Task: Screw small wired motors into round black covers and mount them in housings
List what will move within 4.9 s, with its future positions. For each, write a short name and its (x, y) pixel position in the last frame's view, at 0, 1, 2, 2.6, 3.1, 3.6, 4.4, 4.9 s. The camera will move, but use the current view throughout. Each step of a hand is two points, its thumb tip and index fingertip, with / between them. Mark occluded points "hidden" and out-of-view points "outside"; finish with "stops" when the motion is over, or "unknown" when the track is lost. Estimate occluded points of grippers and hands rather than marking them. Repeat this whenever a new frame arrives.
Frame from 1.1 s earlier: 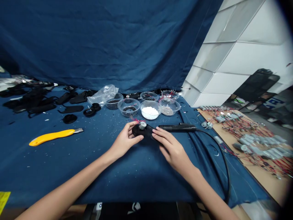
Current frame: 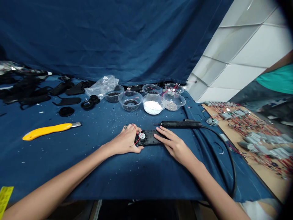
black housing with round cover and wired motor: (148, 138) (149, 123) (147, 123) (145, 125) (143, 134) (146, 132) (148, 134) (148, 128)
left hand: (143, 149)/(141, 135) (141, 129)/(137, 112) (143, 121)/(145, 115) (143, 130)/(139, 118) (138, 140)/(138, 125) (140, 139)/(139, 127) (137, 141)/(139, 127) (136, 134)/(137, 118)
right hand: (164, 142)/(154, 136) (164, 147)/(161, 136) (152, 147)/(148, 134) (160, 142)/(150, 131) (158, 142)/(146, 136) (163, 135)/(149, 130) (181, 122)/(177, 129) (158, 125)/(156, 126)

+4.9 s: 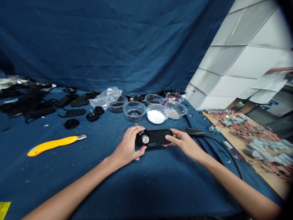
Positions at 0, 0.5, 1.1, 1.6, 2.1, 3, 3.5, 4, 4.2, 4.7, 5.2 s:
black housing with round cover and wired motor: (154, 138) (155, 137) (163, 154) (172, 167) (175, 171) (164, 149) (164, 152) stops
black corded electric screwdriver: (187, 133) (187, 133) (187, 133) (187, 133) (187, 133) (187, 133) (187, 133) (189, 127) (208, 127) (190, 128) (188, 129)
left hand: (144, 145)/(145, 130) (146, 146)/(143, 128) (141, 167)/(143, 170) (154, 194)/(152, 197) (158, 203)/(161, 206) (159, 145)/(157, 144) (140, 111)/(140, 112) (138, 113)/(139, 114) (145, 107)/(145, 109) (161, 127)/(164, 126) (160, 129)/(164, 129)
right hand: (166, 136)/(163, 137) (169, 135)/(166, 134) (186, 146)/(176, 142) (191, 152)/(182, 149) (189, 153)/(184, 150) (176, 152)/(173, 145) (184, 127)/(182, 136) (188, 124)/(189, 126) (208, 121)/(208, 123) (197, 123)/(195, 126) (195, 124)/(193, 126)

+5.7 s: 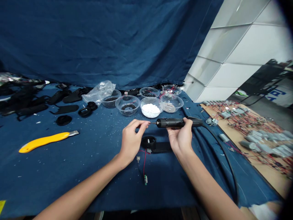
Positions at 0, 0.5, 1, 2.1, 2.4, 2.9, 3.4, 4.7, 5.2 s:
black corded electric screwdriver: (179, 123) (178, 124) (182, 124) (213, 122) (212, 125) (206, 128) (206, 129) (205, 123) (201, 125)
left hand: (147, 123)/(150, 124) (149, 122)/(152, 123) (150, 129)/(144, 121) (157, 153)/(158, 134) (158, 154)/(159, 135) (158, 155)/(160, 137) (160, 157)/(159, 137) (133, 108)/(134, 109) (132, 107)/(132, 108)
right hand: (184, 118)/(183, 120) (183, 118)/(182, 120) (188, 119)/(187, 121) (213, 117)/(203, 116) (213, 121)/(205, 116) (204, 128)/(198, 118) (205, 132)/(199, 121) (215, 113)/(205, 117) (213, 113)/(203, 119)

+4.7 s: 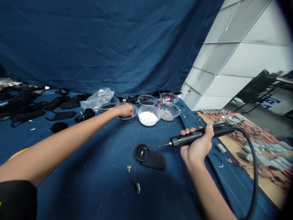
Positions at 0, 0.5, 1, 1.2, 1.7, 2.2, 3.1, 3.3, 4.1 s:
black corded electric screwdriver: (201, 134) (200, 137) (198, 137) (198, 137) (190, 138) (180, 139) (177, 140) (177, 141) (188, 141)
left hand: (131, 115)/(132, 117) (130, 115)/(130, 115) (129, 114)/(130, 115) (130, 114)/(129, 115) (140, 121)/(137, 120) (148, 149)/(148, 150) (152, 154)/(152, 154) (154, 160)/(154, 149) (149, 168)/(147, 147)
right hand: (210, 125)/(201, 128) (208, 125)/(199, 130) (207, 126)/(198, 130) (206, 125)/(198, 130) (200, 125)/(192, 131) (188, 127)/(182, 133) (183, 128)/(179, 135) (184, 128)/(180, 135) (192, 132)/(185, 135)

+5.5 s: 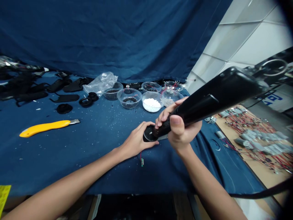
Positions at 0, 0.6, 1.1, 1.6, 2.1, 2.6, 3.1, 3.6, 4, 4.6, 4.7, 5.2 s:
black housing with round cover and wired motor: (152, 134) (151, 134) (151, 135) (151, 140) (148, 131) (152, 129) (154, 131) (158, 130) (158, 130) (163, 128) (164, 128) (164, 131)
black corded electric screwdriver: (206, 103) (212, 107) (215, 104) (194, 120) (180, 120) stops
left hand: (159, 143)/(157, 126) (159, 143)/(157, 126) (160, 147)/(157, 128) (153, 150)/(153, 131) (149, 142)/(150, 121) (151, 143)/(150, 117) (151, 142)/(152, 122) (154, 142)/(152, 121) (154, 137)/(153, 120) (154, 140)/(161, 113) (154, 140)/(161, 113) (156, 143)/(160, 115)
right hand: (170, 113)/(178, 104) (181, 118)/(182, 106) (182, 118)/(183, 106) (195, 113)/(196, 115) (154, 144)/(154, 123) (156, 140)/(155, 120) (156, 141)/(155, 121) (155, 144)/(156, 126) (154, 145)/(155, 129) (159, 138)/(165, 119) (160, 137)/(167, 119) (156, 142)/(164, 122)

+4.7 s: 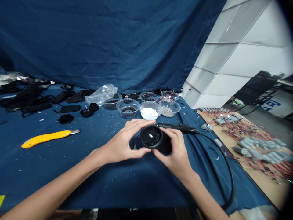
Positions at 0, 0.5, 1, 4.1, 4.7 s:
small silver motor with red wires: hidden hidden hidden (232, 111) (152, 131)
left hand: (149, 149)/(155, 123) (150, 153)/(154, 125) (142, 135)/(149, 120) (90, 117)/(87, 111) (152, 134)/(152, 126)
right hand: (155, 147)/(161, 129) (151, 151)/(158, 132) (160, 147)/(151, 144) (224, 116)/(231, 112) (152, 134)/(151, 131)

